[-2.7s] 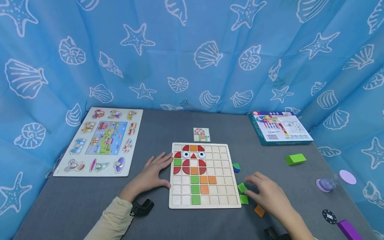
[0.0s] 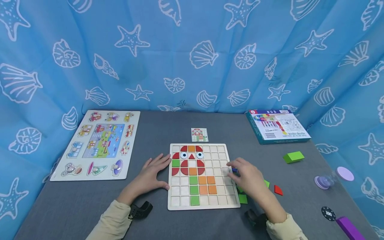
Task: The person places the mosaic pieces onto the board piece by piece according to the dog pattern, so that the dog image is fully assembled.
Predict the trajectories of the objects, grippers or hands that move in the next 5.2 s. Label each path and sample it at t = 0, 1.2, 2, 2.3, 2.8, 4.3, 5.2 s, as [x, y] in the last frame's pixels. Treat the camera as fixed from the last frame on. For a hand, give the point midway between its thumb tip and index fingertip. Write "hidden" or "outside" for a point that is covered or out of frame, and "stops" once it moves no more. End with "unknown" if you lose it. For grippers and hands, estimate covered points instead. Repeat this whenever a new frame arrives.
dark green quarter-circle tile: hidden [236, 164] [237, 162] [229, 170] [219, 179] stops
light green square tile: [240, 189] [240, 189] [240, 189] [240, 189] hidden [228, 188] [221, 189]
right hand: [230, 173] [237, 165] [238, 163] [230, 172] [220, 181] [233, 190] [237, 193]

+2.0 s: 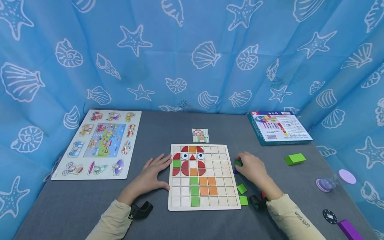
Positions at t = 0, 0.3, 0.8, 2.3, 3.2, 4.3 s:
dark green quarter-circle tile: [238, 163] [230, 171] [220, 180] stops
light green square tile: [242, 189] [242, 189] hidden [229, 190] [222, 190] [222, 190]
light green square tile: [244, 201] [244, 201] [244, 201] hidden hidden [225, 198]
right hand: [239, 164] [231, 173] [221, 182] [233, 191] [238, 194] [227, 201]

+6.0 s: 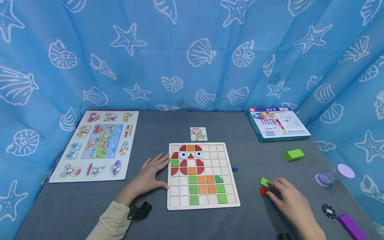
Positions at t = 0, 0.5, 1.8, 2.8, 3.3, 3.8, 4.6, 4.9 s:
red quarter-circle tile: [277, 190] [278, 189] [249, 166] [206, 154] stops
light green square tile: [265, 182] [265, 182] [265, 182] [265, 182] [265, 181] [265, 181] [211, 162] [208, 161]
right hand: [270, 190] [276, 191] [251, 169] [207, 155] [246, 167] [265, 183] [211, 164] [209, 163]

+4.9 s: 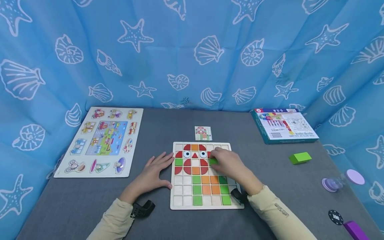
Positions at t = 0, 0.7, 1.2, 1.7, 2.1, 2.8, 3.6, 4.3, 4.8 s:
red quarter-circle tile: [269, 196] [269, 196] [269, 196] [269, 196] [269, 196] [265, 193] [237, 177] [213, 170] [213, 170]
right hand: [213, 163] [232, 164] [215, 162] [232, 165] [268, 191] [265, 194] [241, 180] [216, 173] unknown

